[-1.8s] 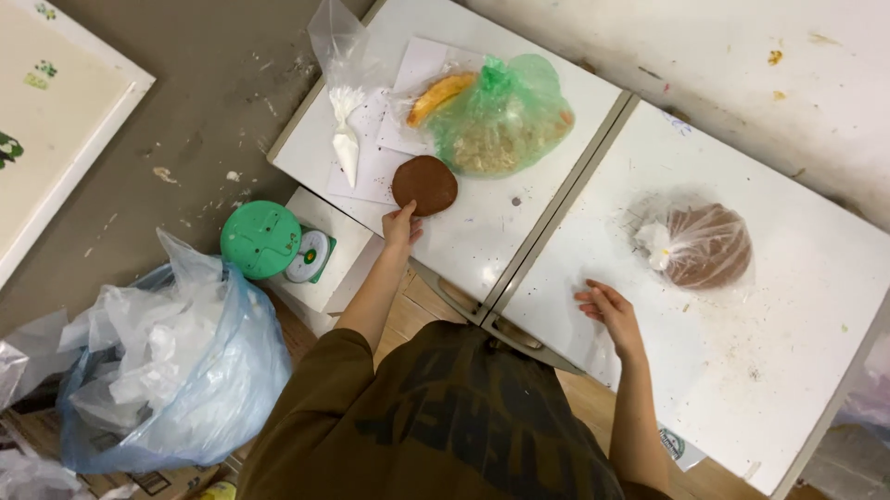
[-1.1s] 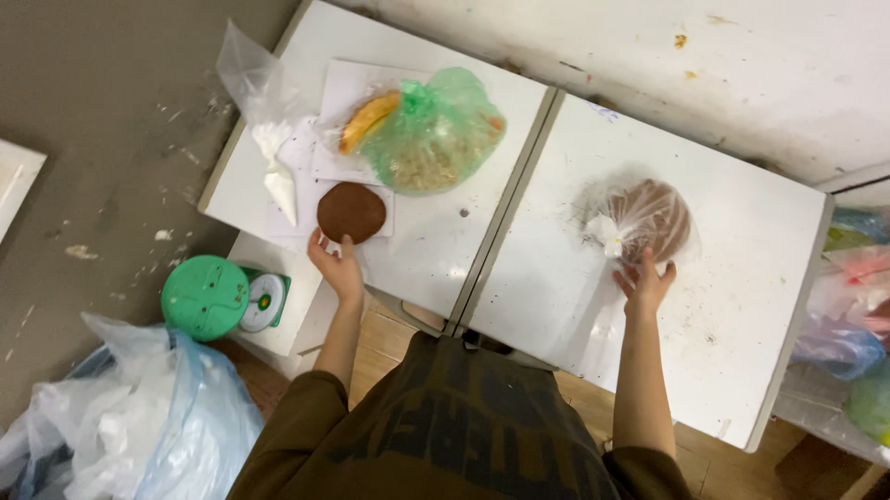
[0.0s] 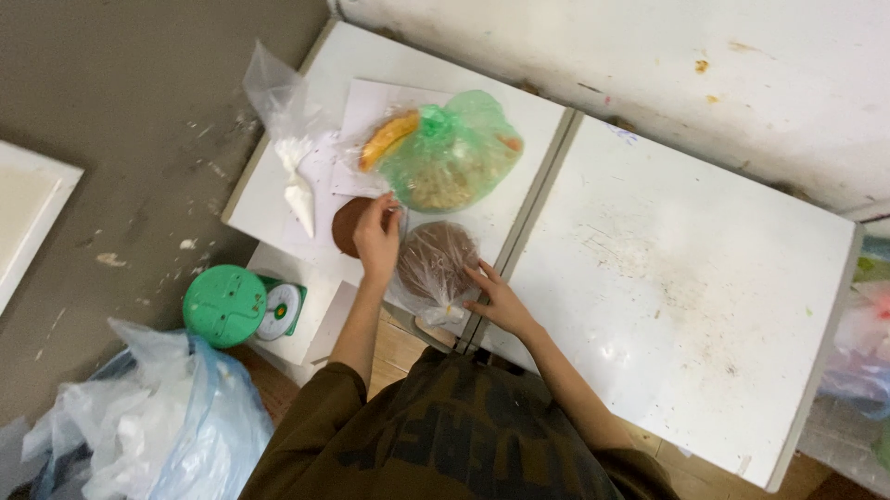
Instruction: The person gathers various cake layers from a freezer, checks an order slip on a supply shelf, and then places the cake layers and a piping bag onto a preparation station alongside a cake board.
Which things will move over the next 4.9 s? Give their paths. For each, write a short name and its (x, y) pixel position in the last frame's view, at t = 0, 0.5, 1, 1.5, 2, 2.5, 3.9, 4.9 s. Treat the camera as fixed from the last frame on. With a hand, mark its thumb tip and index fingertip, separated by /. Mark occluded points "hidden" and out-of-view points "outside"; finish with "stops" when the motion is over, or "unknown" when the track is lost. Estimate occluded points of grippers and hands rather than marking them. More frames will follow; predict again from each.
white chest freezer lid: (667, 296) (667, 296) (679, 292) (679, 303) (845, 258) (840, 182) stops
clear bag of yellow-green cake layers: hidden hidden hidden hidden (647, 430) (661, 327) (680, 317) (606, 377)
small metal piping tip: (392, 207) (373, 198) (352, 188) stops
left hand: (395, 210)/(387, 192) (360, 183)/(337, 150) (435, 318)/(414, 291) (466, 409)/(450, 382) (466, 393)/(461, 367) (501, 365)/(505, 338) (569, 308)/(578, 320) (585, 336)/(586, 299)
right hand: (468, 304)/(467, 264) (505, 370)/(500, 360) (492, 376)/(489, 349) (488, 387)/(498, 363) (686, 241)/(709, 238) (660, 345)/(662, 332) (689, 357)/(675, 349) (694, 362)/(638, 334)

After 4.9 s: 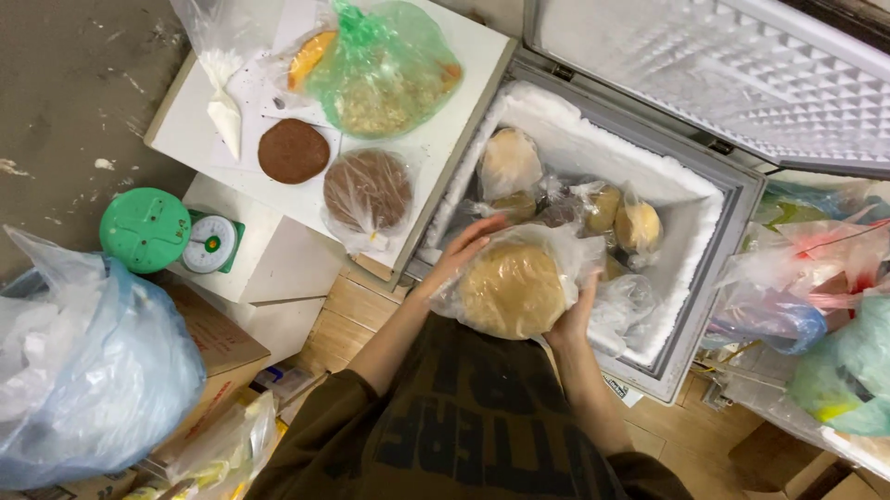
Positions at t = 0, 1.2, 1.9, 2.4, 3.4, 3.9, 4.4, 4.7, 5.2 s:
white chest freezer lid: (716, 69) (675, 69) (592, 225) stops
clear bag of yellow-green cake layers: (512, 285) (253, 225) (431, 256) outside outside outside outside outside outside
left hand: (489, 241)/(500, 217) (248, 238)/(281, 213) (403, 225)/(433, 224) outside outside outside outside outside outside
right hand: (594, 271)/(549, 250) (544, 40)/(567, 35) (463, 328)/(496, 266) outside outside outside outside outside outside

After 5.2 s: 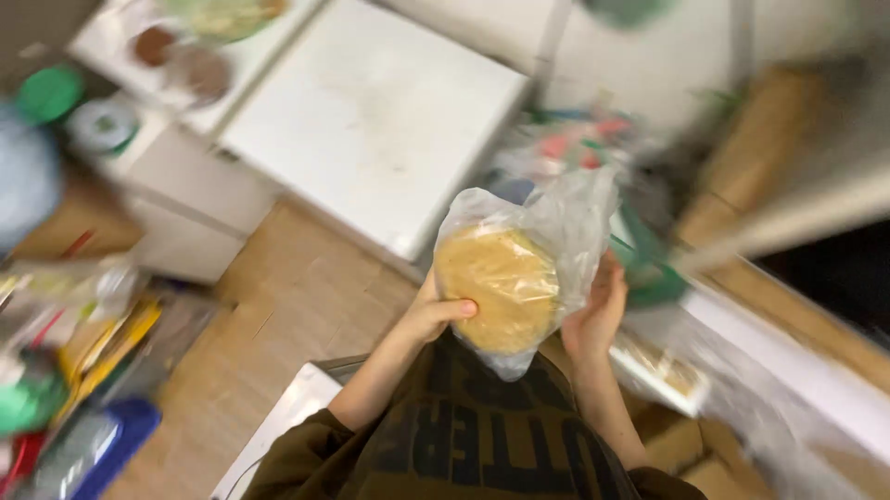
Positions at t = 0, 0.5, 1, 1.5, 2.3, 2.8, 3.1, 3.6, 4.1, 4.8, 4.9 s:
clear bag of yellow-green cake layers: (501, 285) (443, 182) (358, 107) (322, 57) (320, 57) (286, 31) (280, 50) (339, 41) outside stops
round yellow-green cake layer: hidden hidden hidden hidden hidden (276, 21) outside outside outside (327, 3) (352, 9)
left hand: (473, 306)/(468, 241) (428, 212)/(363, 139) (334, 118)/(322, 99) outside (274, 27)/(279, 0) outside outside outside outside outside outside
right hand: (623, 277)/(600, 249) (493, 173)/(465, 175) (432, 98)/(424, 93) (340, 51)/(335, 53) (374, 68)/(366, 73) (338, 51)/(329, 52) (291, 35)/(320, 36) (344, 37)/(363, 41) outside outside outside

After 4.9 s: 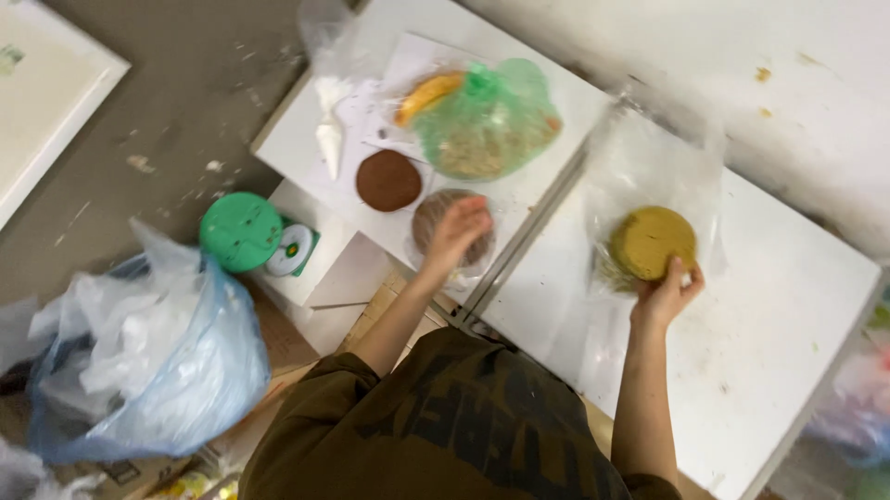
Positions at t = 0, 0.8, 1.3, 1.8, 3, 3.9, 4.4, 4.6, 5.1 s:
piping bag of white cream: (330, 111) (330, 109) (590, 220) (591, 261) (503, 333) (434, 398) (486, 325) (543, 298) (579, 286)
small metal piping tip: (382, 132) (382, 132) (382, 132) (366, 91) (317, 415) outside hidden hidden hidden
left hand: (486, 225)/(482, 201) (338, 123)/(313, 107) (463, 181)/(463, 154) (366, 86)/(366, 97) (323, 422)/(311, 419) outside (285, 438)/(279, 436) (319, 304)/(310, 295) (377, 180)/(384, 183)
right hand: (674, 259)/(688, 259) (615, 278)/(630, 267) (554, 237)/(582, 216) (571, 264)/(575, 252) (487, 407)/(476, 374) (396, 490)/(391, 460) (447, 379)/(442, 365) (506, 330)/(503, 329) (542, 293)/(533, 299)

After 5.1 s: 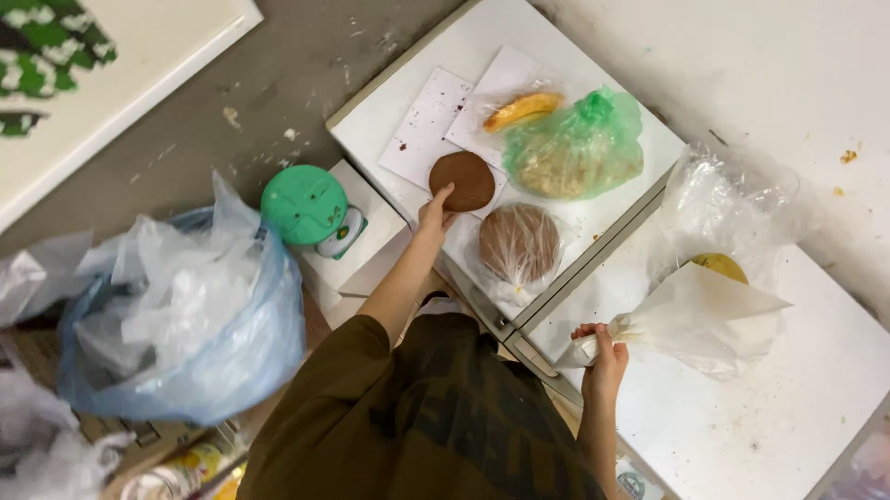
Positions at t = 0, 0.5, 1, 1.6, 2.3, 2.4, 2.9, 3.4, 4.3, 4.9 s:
round chocolate cake layer: (462, 182) (399, 163) (412, 191) (706, 480) (735, 458) stops
chocolate cake in knotted clear bag: (519, 244) (519, 244) (519, 244) (519, 244) (519, 244) (519, 244) (521, 254) (596, 305) stops
green plastic bag of cake scraps: (574, 147) (574, 147) (574, 147) (574, 147) (574, 147) (574, 147) (574, 147) (574, 147) (498, 217) (430, 353)
piping bag of white cream: (617, 331) (586, 307) (613, 307) outside outside (775, 456) (713, 362) stops
white square cake board with crumbs: (438, 139) (400, 129) (483, 137) outside (777, 482) stops
white chest freezer lid: (709, 354) (709, 354) (709, 354) (709, 354) (709, 354) (709, 354) (709, 354) (709, 354) (709, 354) (681, 352)
left hand: (451, 189)/(451, 193) (395, 161)/(382, 152) (399, 189)/(407, 167) (715, 476)/(712, 446) (713, 419)/(711, 378) (684, 386)/(681, 346) (522, 251)/(484, 222) (551, 220)/(542, 179) (526, 183)/(532, 165) (454, 366)/(461, 344)
right hand: (600, 328)/(589, 332) (572, 300)/(561, 300) (604, 296)/(599, 294) outside outside (758, 456)/(789, 442) (642, 373)/(652, 362) (606, 336)/(627, 326) (624, 409)/(617, 407) (595, 440)/(584, 427)

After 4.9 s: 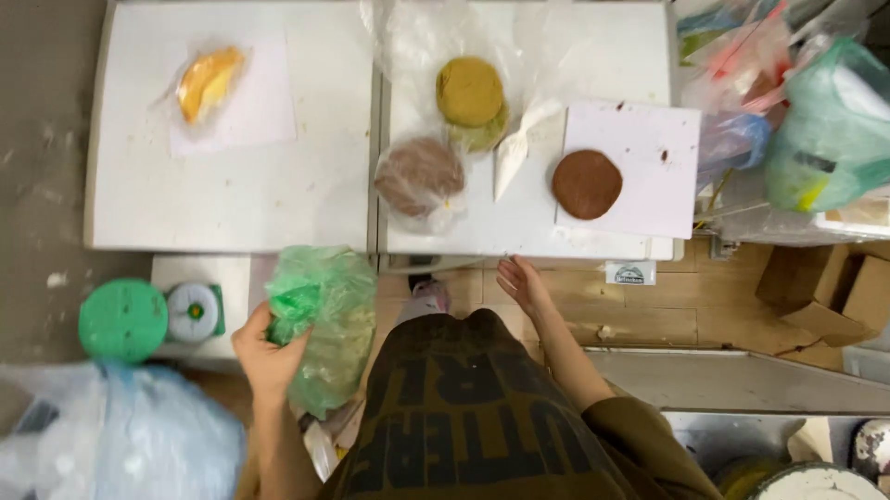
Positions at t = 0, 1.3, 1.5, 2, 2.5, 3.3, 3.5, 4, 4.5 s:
green plastic bag of cake scraps: (323, 326) (431, 321) (445, 302) (468, 282) (463, 278) (472, 284) (474, 278) hidden hidden
white chest freezer lid: (528, 132) (539, 139) (538, 140) (538, 146) (530, 140) (538, 144) stops
left hand: (307, 324)/(292, 303) (391, 320)/(411, 299) (394, 310)/(421, 292) (442, 253)/(438, 242) (433, 207)/(416, 200) (485, 301)/(464, 266) (484, 277)/(472, 259) (434, 228)/(446, 217) (416, 320)/(425, 310)
right hand: (518, 258)/(511, 257) (522, 237)/(512, 251) (522, 236)/(511, 249) (518, 238)/(510, 250) (513, 242)/(506, 255) (517, 242)/(509, 256) (517, 239)/(513, 253) (517, 238)/(512, 253) (510, 252)/(501, 254)

